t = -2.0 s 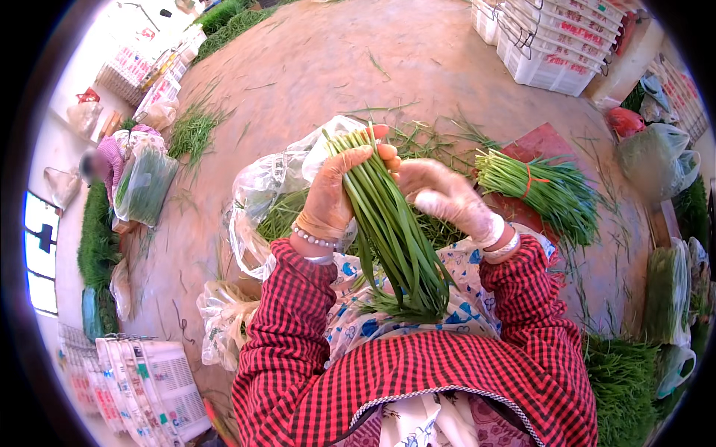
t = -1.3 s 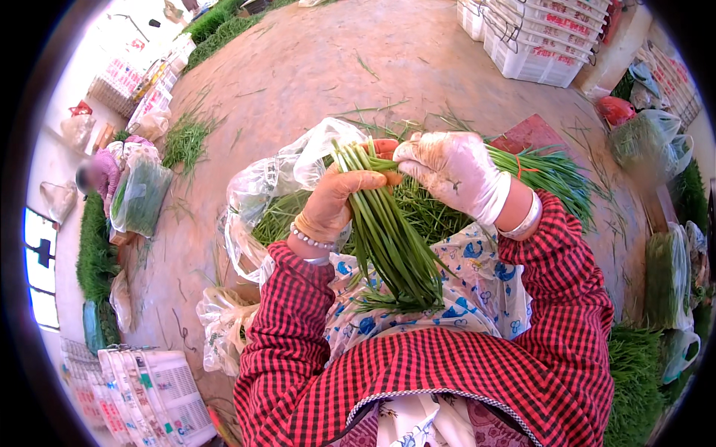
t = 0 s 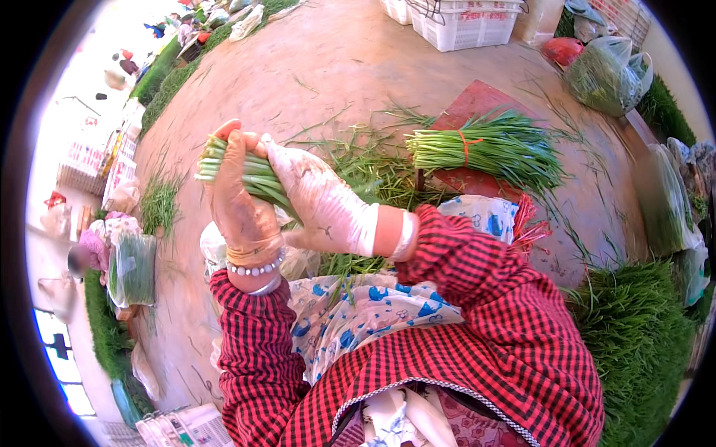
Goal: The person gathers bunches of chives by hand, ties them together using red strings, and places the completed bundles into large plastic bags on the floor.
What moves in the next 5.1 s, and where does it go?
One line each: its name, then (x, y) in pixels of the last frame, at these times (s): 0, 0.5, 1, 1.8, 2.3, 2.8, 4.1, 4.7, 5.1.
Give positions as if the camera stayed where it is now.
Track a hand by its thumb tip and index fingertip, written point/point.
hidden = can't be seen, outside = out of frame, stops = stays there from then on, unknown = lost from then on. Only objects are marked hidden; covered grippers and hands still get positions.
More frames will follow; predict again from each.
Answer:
small bunch of chives: (263, 179) (531, 111) (494, 150) (478, 153) (477, 156) (475, 152) (500, 158) (495, 165) hidden
large tied bundle of chives: (490, 149) (490, 149) (477, 155) (486, 167) (483, 169) (481, 164) (485, 159) (482, 152) (480, 155)
left hand: (232, 138)/(238, 125) (426, 161)/(431, 164) (465, 167)/(446, 162) (459, 159)/(457, 160) (458, 165)/(455, 167) (453, 171)/(450, 173) (457, 153)/(455, 155) (461, 167)/(458, 165) (425, 131)/(429, 131)
right hand: (276, 230)/(265, 136) (500, 102)/(493, 80) (465, 141)/(463, 135) (467, 151)/(458, 133) (458, 155)/(456, 138) (461, 151)/(460, 134) (500, 160)/(492, 143) (498, 179)/(490, 142) (488, 173)/(484, 144)

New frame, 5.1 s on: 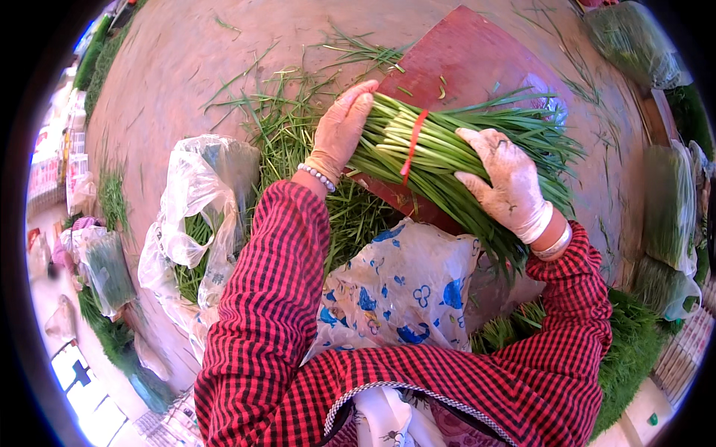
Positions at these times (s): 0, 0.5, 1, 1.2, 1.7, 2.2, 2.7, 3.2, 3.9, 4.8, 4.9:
large tied bundle of chives: (453, 151) (450, 142) (447, 142) (462, 140) (455, 142) (480, 149) (476, 164) (478, 167) (481, 164) (472, 155) (471, 149)
knotted red string: (414, 143) (389, 135) (385, 138) (392, 109) (425, 139) (444, 152) (426, 174) (422, 176) (430, 163) (439, 143) (439, 137)
left hand: (366, 94)/(375, 88) (355, 93)/(374, 92) (373, 106)/(373, 97) (377, 107)/(375, 98) (367, 114)/(368, 104) (404, 116)/(406, 106) (391, 167)/(389, 147) (433, 118)/(427, 118) (432, 172)/(418, 71) (429, 186)/(409, 123) (437, 182)/(410, 126)
right hand: (463, 177)/(463, 130) (429, 162)/(429, 118) (412, 149)/(411, 109) (393, 153)/(396, 145) (435, 178)/(436, 172) (451, 150)/(459, 146) (439, 227)/(445, 222) (437, 231)/(442, 226) (443, 213)/(448, 209) (429, 207)/(425, 216) (421, 203)/(422, 196)

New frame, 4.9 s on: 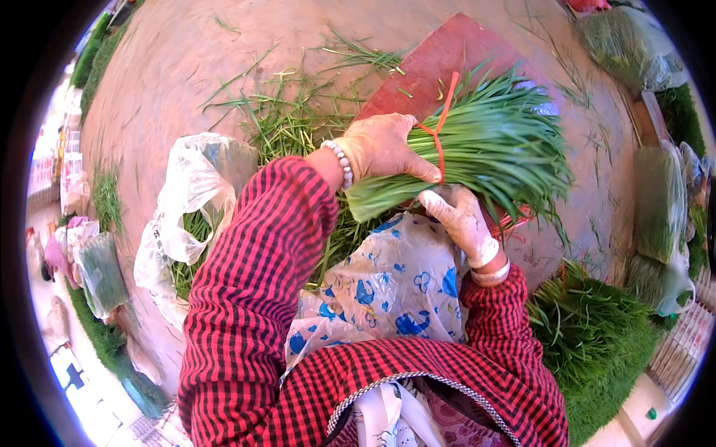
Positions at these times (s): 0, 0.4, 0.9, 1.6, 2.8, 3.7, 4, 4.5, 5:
large tied bundle of chives: (468, 148) (557, 113) (542, 100) (463, 130) (135, 324) (209, 394) (287, 424) (369, 437) (366, 429)
knotted red string: (437, 136) (475, 152) (434, 126) (408, 163) (179, 330) (286, 388) (296, 392) hidden hidden
left hand: (436, 178)/(409, 125) (498, 214)/(487, 77) (435, 160)/(419, 110) (404, 179)/(385, 94) (236, 360)/(119, 292) (236, 403)/(226, 396) (286, 432)/(287, 427) (378, 438)/(388, 433) outside
right hand: (421, 198)/(421, 192) (474, 188)/(488, 140) (420, 165)/(424, 138) (431, 179)/(421, 200) (245, 93)/(228, 103) (223, 410)/(201, 400) (183, 287)/(181, 274) (297, 172)/(304, 166) (308, 183)/(313, 177)

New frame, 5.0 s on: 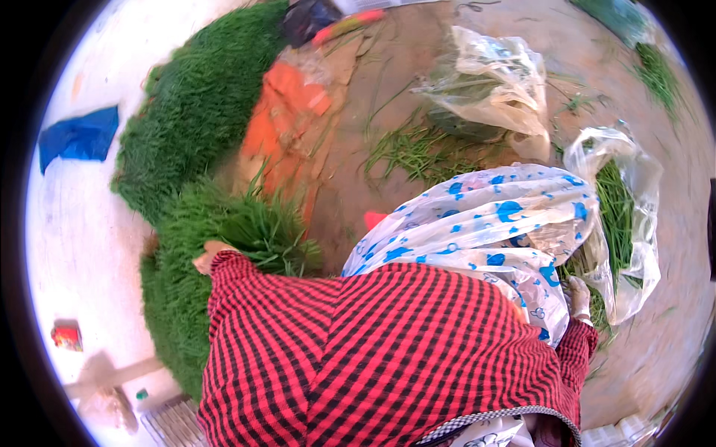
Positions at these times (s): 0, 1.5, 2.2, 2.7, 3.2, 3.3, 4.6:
bunch of red strings: hidden (483, 390) (504, 394) (522, 412) (487, 389) (484, 389) hidden
single red string: hidden hidden hidden hidden (581, 439) (590, 442) (624, 370)
large clear plastic bag of chives: (615, 218) (615, 218) (615, 218) (615, 218) (615, 218) (615, 218) (582, 173)
left hand: (203, 243)/(191, 255) (612, 296)/(614, 305) (538, 416)/(536, 422) (526, 411)/(527, 407) (555, 421)/(548, 420) (565, 420)/(557, 420) (524, 165)/(521, 165)
right hand: (571, 277)/(568, 276) (489, 391)/(487, 392) (502, 397)/(502, 395) (513, 417)/(513, 412) (487, 369)/(488, 374) (484, 364)/(484, 369) (571, 188)/(574, 186)

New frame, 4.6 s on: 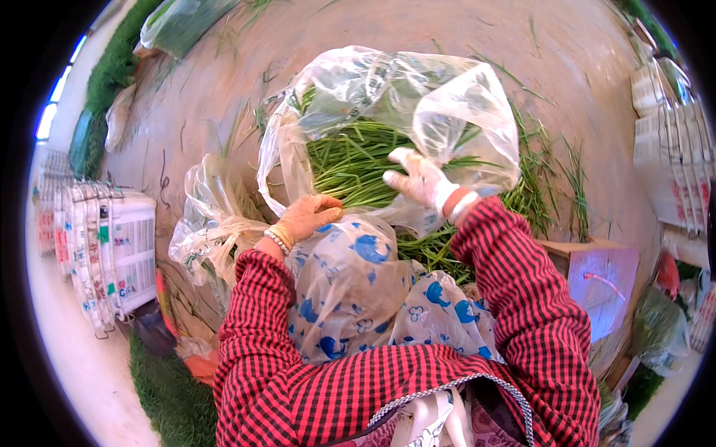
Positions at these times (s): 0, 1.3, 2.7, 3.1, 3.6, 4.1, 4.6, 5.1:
thick loose bunch of chives: hidden (364, 192) (403, 157) (379, 163) (425, 149) (564, 187) (526, 258) (584, 276)
large clear plastic bag of chives: (386, 134) (393, 153) (373, 143) stops
left hand: (336, 209)/(337, 201) (331, 232)/(331, 219) (307, 205)/(305, 188) (374, 187)/(378, 153) (371, 188)/(368, 143) (365, 80)/(354, 58) (508, 155)/(517, 164) (590, 289)/(611, 196)
right hand: (389, 177)/(394, 156) (377, 204)/(357, 170) (399, 171)/(391, 144) (367, 183)/(360, 141) (446, 127)/(451, 107) (682, 193)/(683, 153) (606, 258)/(611, 208) (661, 221)/(649, 166)

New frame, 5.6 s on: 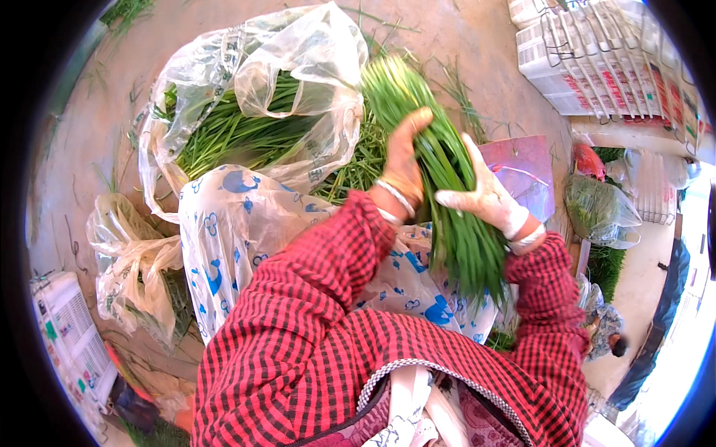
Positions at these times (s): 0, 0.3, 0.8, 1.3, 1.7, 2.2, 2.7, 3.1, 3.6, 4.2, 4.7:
thick loose bunch of chives: (442, 173) (474, 242) (447, 235) (432, 167) (373, 202) (314, 231) (308, 221) (302, 236) (290, 222) (286, 224) (311, 228)
left hand: (426, 115)/(441, 120) (440, 193)/(465, 209) (450, 198)/(463, 213) (427, 210)/(430, 215) (355, 303)/(354, 256) (310, 342)/(312, 296) (314, 332)/(306, 288) (315, 329)/(311, 285) (288, 335)/(277, 286) (279, 332)/(272, 289) (295, 328)/(287, 282)
right hand: (443, 199)/(459, 140) (458, 233)/(469, 210) (438, 233)/(461, 229) (459, 194)/(425, 187) (469, 112)/(460, 95) (439, 149)/(443, 136) (437, 172)/(418, 162) (396, 200)/(379, 155) (445, 152)/(433, 132) (428, 161)/(432, 143) (388, 184)/(380, 181)

